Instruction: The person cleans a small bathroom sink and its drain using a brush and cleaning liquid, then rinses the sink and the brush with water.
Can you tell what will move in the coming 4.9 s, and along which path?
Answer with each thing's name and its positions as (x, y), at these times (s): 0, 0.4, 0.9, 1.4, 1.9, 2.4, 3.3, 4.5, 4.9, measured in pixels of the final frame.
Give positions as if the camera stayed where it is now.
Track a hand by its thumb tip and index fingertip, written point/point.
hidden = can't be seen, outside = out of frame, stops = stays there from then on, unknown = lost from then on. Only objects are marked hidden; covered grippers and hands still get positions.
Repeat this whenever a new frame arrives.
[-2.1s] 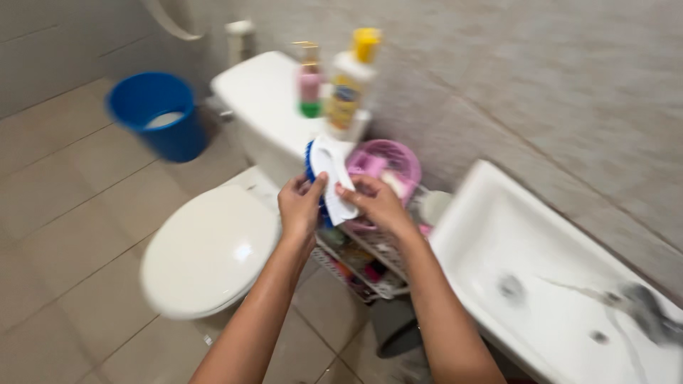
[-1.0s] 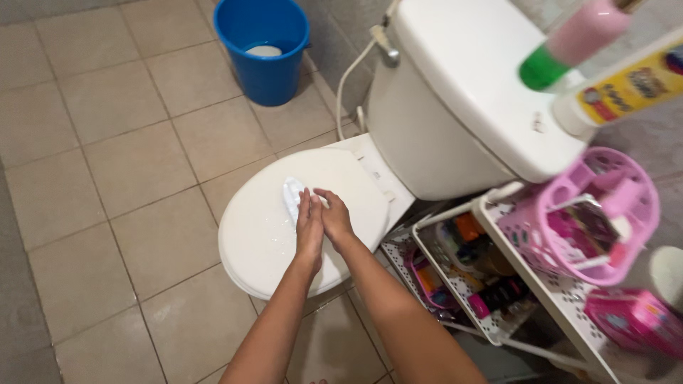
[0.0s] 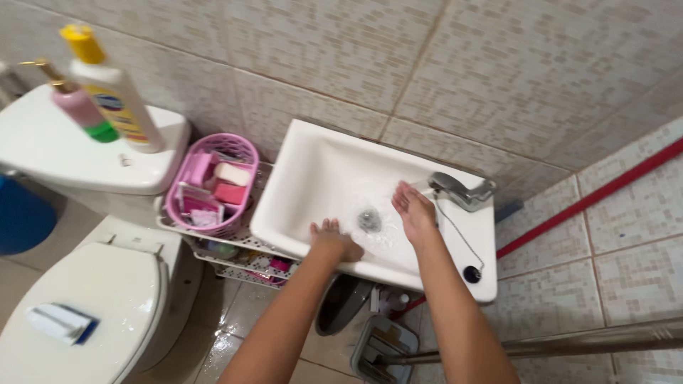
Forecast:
black drain plug on a chain: (472, 274) (472, 274) (472, 274) (472, 274) (472, 274) (472, 274) (555, 305) (486, 205) (485, 201)
chrome faucet lever: (479, 192) (479, 192) (479, 192) (649, 196) (608, 192) (597, 202) (593, 209) stops
left hand: (359, 249)/(346, 230) (424, 250)/(416, 227) (519, 189)/(522, 201) (524, 179)/(509, 198) (493, 176)/(500, 189) (427, 236)/(434, 195) (431, 231)/(437, 170) (429, 231)/(442, 174) (434, 238)/(435, 209)
right hand: (405, 191)/(400, 184) (475, 176)/(466, 174) (528, 191)/(517, 196) (606, 180)/(610, 187) (619, 176)/(603, 183) (568, 205)/(579, 196) (544, 302)/(562, 274) (482, 206)/(485, 196) (493, 201)/(489, 195)

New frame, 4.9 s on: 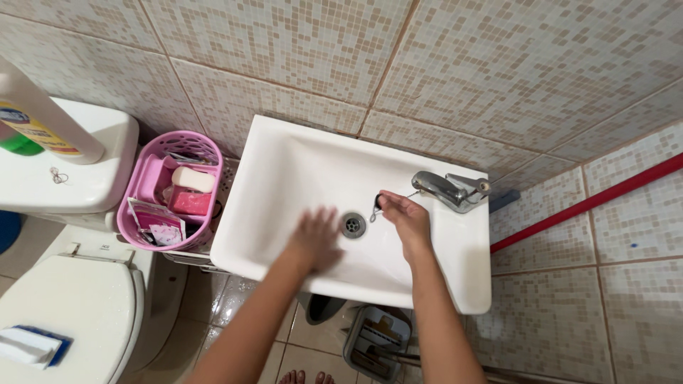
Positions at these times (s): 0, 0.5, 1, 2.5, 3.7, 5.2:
black drain plug on a chain: (379, 201) (408, 227) (353, 227) (352, 224) (361, 224) (352, 226)
left hand: (343, 251)/(340, 219) (328, 259)/(317, 266) (294, 241)/(290, 219) (275, 223)/(280, 188) (338, 246)/(343, 223) (317, 231)/(321, 198)
right hand: (382, 201)/(380, 194) (414, 225)/(404, 229) (355, 231)/(362, 225) (352, 224)/(360, 219) (360, 225)/(368, 222) (350, 227)/(357, 226)

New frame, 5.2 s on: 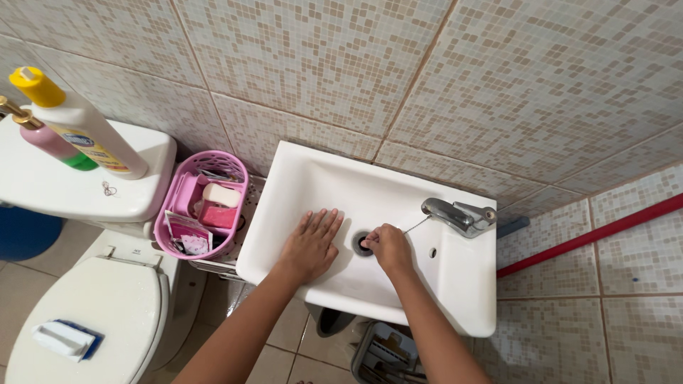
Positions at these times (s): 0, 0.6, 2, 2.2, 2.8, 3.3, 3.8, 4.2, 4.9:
black drain plug on a chain: (365, 243) (381, 224) (374, 232) (370, 240) stops
left hand: (332, 246)/(337, 215) (342, 249)/(350, 225) (351, 242)/(360, 217) (351, 238)/(359, 213) (355, 235)/(352, 210) (360, 210)/(344, 196) (392, 225)/(369, 190) (401, 241)/(374, 192) (381, 291)/(364, 209)
right hand: (363, 244)/(370, 243) (381, 227)/(387, 228) (373, 235)/(379, 231) (371, 238)/(376, 234) (365, 239)/(368, 239) (408, 206)/(396, 204) (493, 219)/(462, 198) (543, 244)/(504, 214) (451, 276)/(434, 226)

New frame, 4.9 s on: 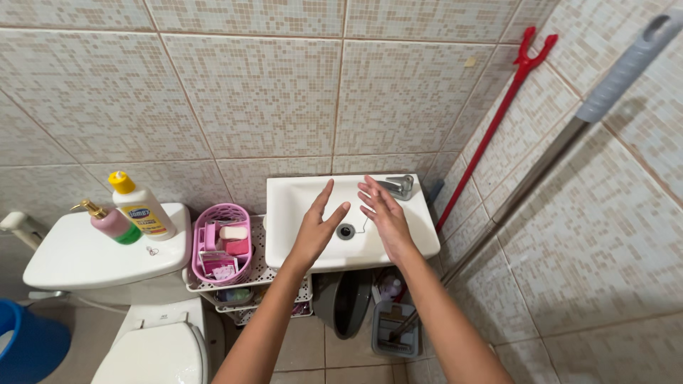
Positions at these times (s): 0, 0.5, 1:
left hand: (348, 206)/(331, 181) (359, 210)/(343, 184) (373, 180)/(356, 157)
right hand: (375, 190)/(366, 177) (385, 194)/(373, 181) (412, 167)/(401, 158)

